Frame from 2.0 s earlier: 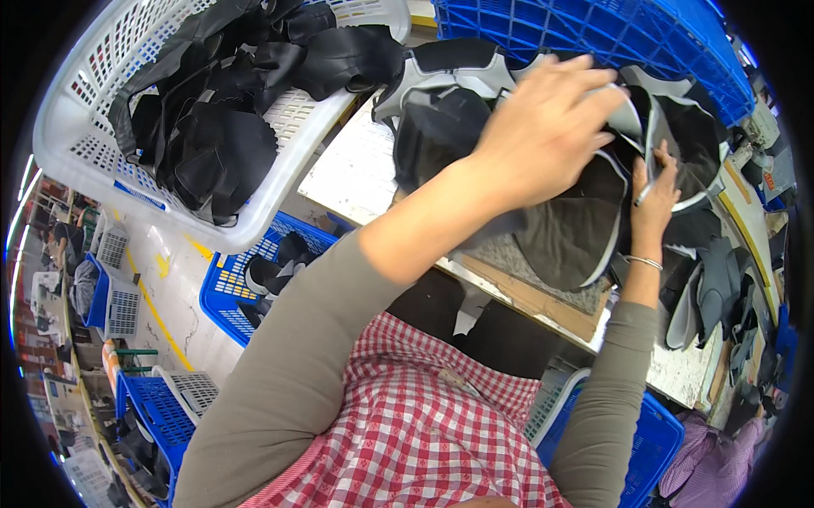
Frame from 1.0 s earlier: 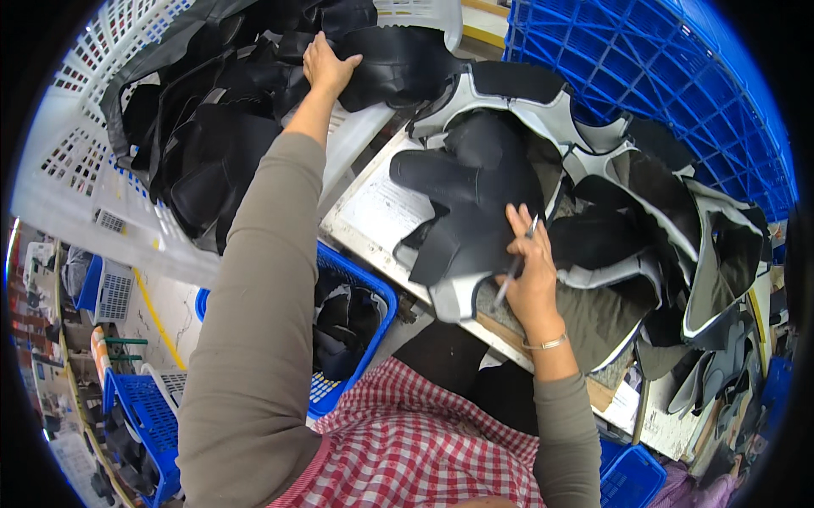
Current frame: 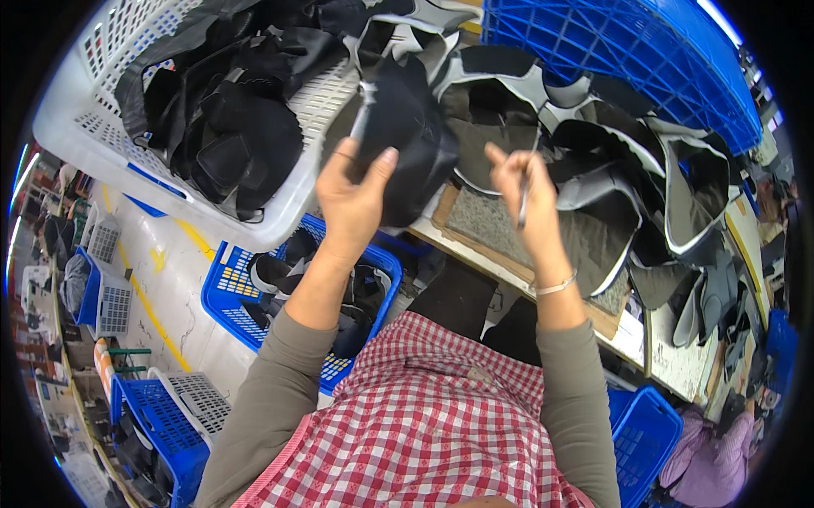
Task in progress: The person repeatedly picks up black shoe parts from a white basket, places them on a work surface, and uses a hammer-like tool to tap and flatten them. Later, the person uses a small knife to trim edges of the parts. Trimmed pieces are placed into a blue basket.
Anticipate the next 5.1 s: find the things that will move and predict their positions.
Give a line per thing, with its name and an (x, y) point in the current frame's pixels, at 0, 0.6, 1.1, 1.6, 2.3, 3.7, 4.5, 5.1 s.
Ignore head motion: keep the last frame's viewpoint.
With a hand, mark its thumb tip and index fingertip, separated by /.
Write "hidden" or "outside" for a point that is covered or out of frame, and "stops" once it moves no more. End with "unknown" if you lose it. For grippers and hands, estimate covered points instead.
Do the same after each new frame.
black shoe upper with grey lining: (401, 140) (529, 207) (497, 155) (494, 162) (494, 162) (492, 189) (498, 230) (584, 287)
silver pen: (523, 201) (564, 261) (556, 234) (556, 233) (556, 232) hidden (615, 299) hidden
left hand: (389, 144)/(373, 125) (500, 230)/(529, 194) (495, 195)/(495, 166) (511, 199)/(499, 170) (510, 197)/(495, 172) (514, 133)/(494, 122) (450, 193)/(468, 163) (467, 283)/(492, 275)
right hand: (495, 172)/(506, 169) (556, 229)/(581, 216) (544, 191)/(550, 179) (519, 208)/(529, 220) (521, 215)/(528, 222) (671, 397)/(669, 392) (618, 315)/(623, 299) (578, 315)/(593, 304)

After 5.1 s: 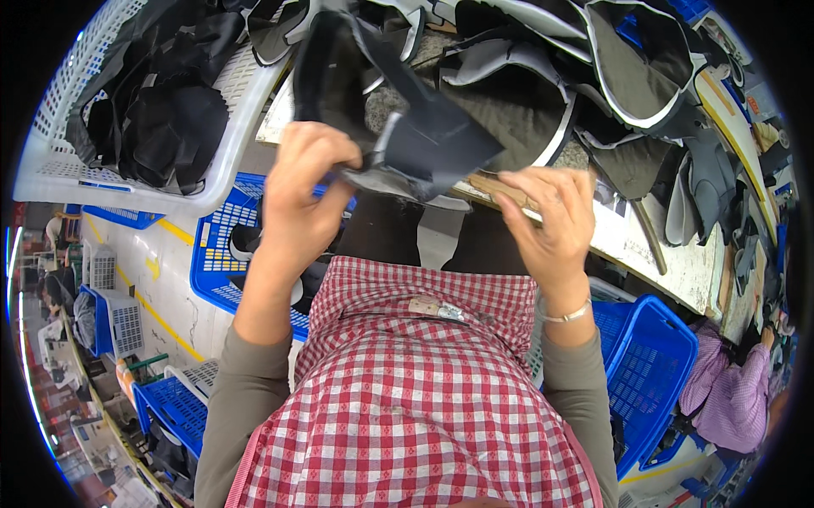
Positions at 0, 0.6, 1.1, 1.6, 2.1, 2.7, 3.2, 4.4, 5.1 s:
black shoe upper with grey lining: (388, 121) (428, 111) (432, 113) (442, 103) (444, 104) (442, 106) (445, 144) (459, 138) (422, 68)
left hand: (340, 180)/(350, 161) (330, 186)/(340, 170) (359, 168)/(366, 146) (362, 171)/(372, 153) (357, 168)/(366, 154) (349, 171)/(363, 154) (376, 211)/(403, 188) (398, 205)/(420, 193) (439, 199)/(463, 185)
right hand: (504, 197)/(512, 178) (566, 69)/(553, 77) (482, 184)/(469, 199) (442, 148)/(451, 111) (465, 139)/(461, 122) (462, 142)/(463, 127) (463, 193)/(454, 181) (484, 208)/(477, 191) (488, 100)/(480, 110)

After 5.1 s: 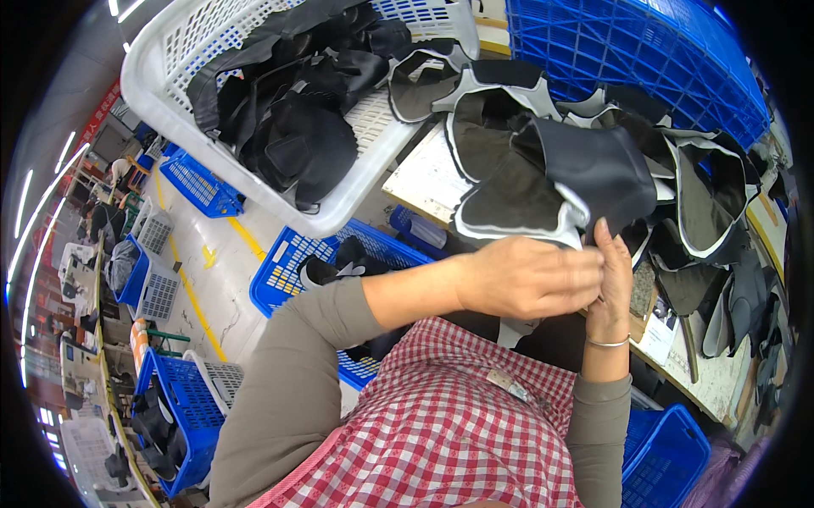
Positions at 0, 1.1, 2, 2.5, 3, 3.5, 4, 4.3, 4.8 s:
black shoe upper with grey lining: (566, 184) (512, 204) (517, 290) (515, 303) (519, 316) (511, 326) (568, 332) (548, 345) (534, 344)
left hand: (559, 293)/(580, 286) (511, 236)/(528, 224) (489, 286)/(506, 285) (501, 288)/(511, 282) (500, 301)/(507, 298) (498, 285)/(509, 297) (459, 295)/(460, 302) (495, 337)/(494, 327) (478, 329)/(487, 315)
right hand: (602, 221)/(594, 227) (559, 214)/(550, 212) (532, 262)/(527, 256) (538, 276)/(534, 277) (546, 298)/(542, 298) (531, 305)/(529, 308) (545, 370)/(550, 371) (520, 391)/(525, 390) (514, 381)/(518, 380)

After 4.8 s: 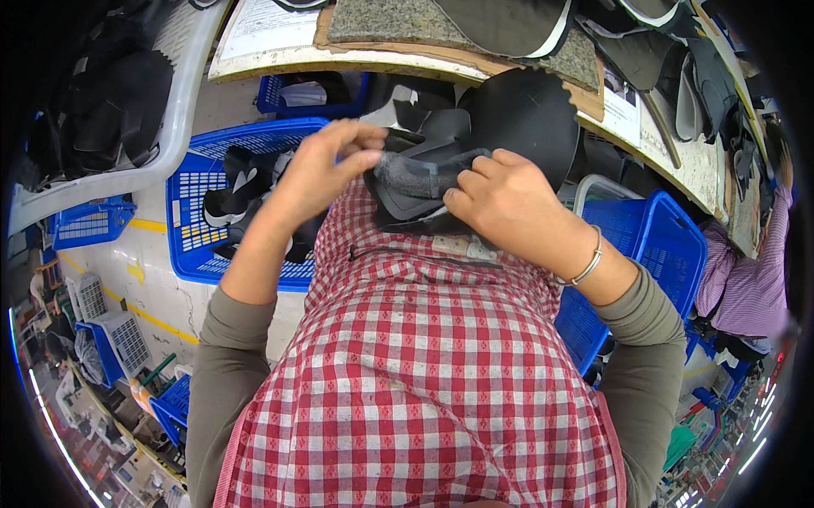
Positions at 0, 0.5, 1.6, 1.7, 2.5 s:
black shoe upper with grey lining: (471, 152) (469, 154) (461, 152) (460, 152) (448, 149)
left hand: (387, 163)/(391, 141) (434, 167)/(436, 167) (425, 188)/(443, 170) (425, 188)/(444, 170) (419, 146)/(431, 134)
right hand: (465, 209)/(471, 206) (452, 206)/(455, 206) (454, 188)/(468, 187) (454, 187)/(468, 187) (431, 162)/(446, 130)

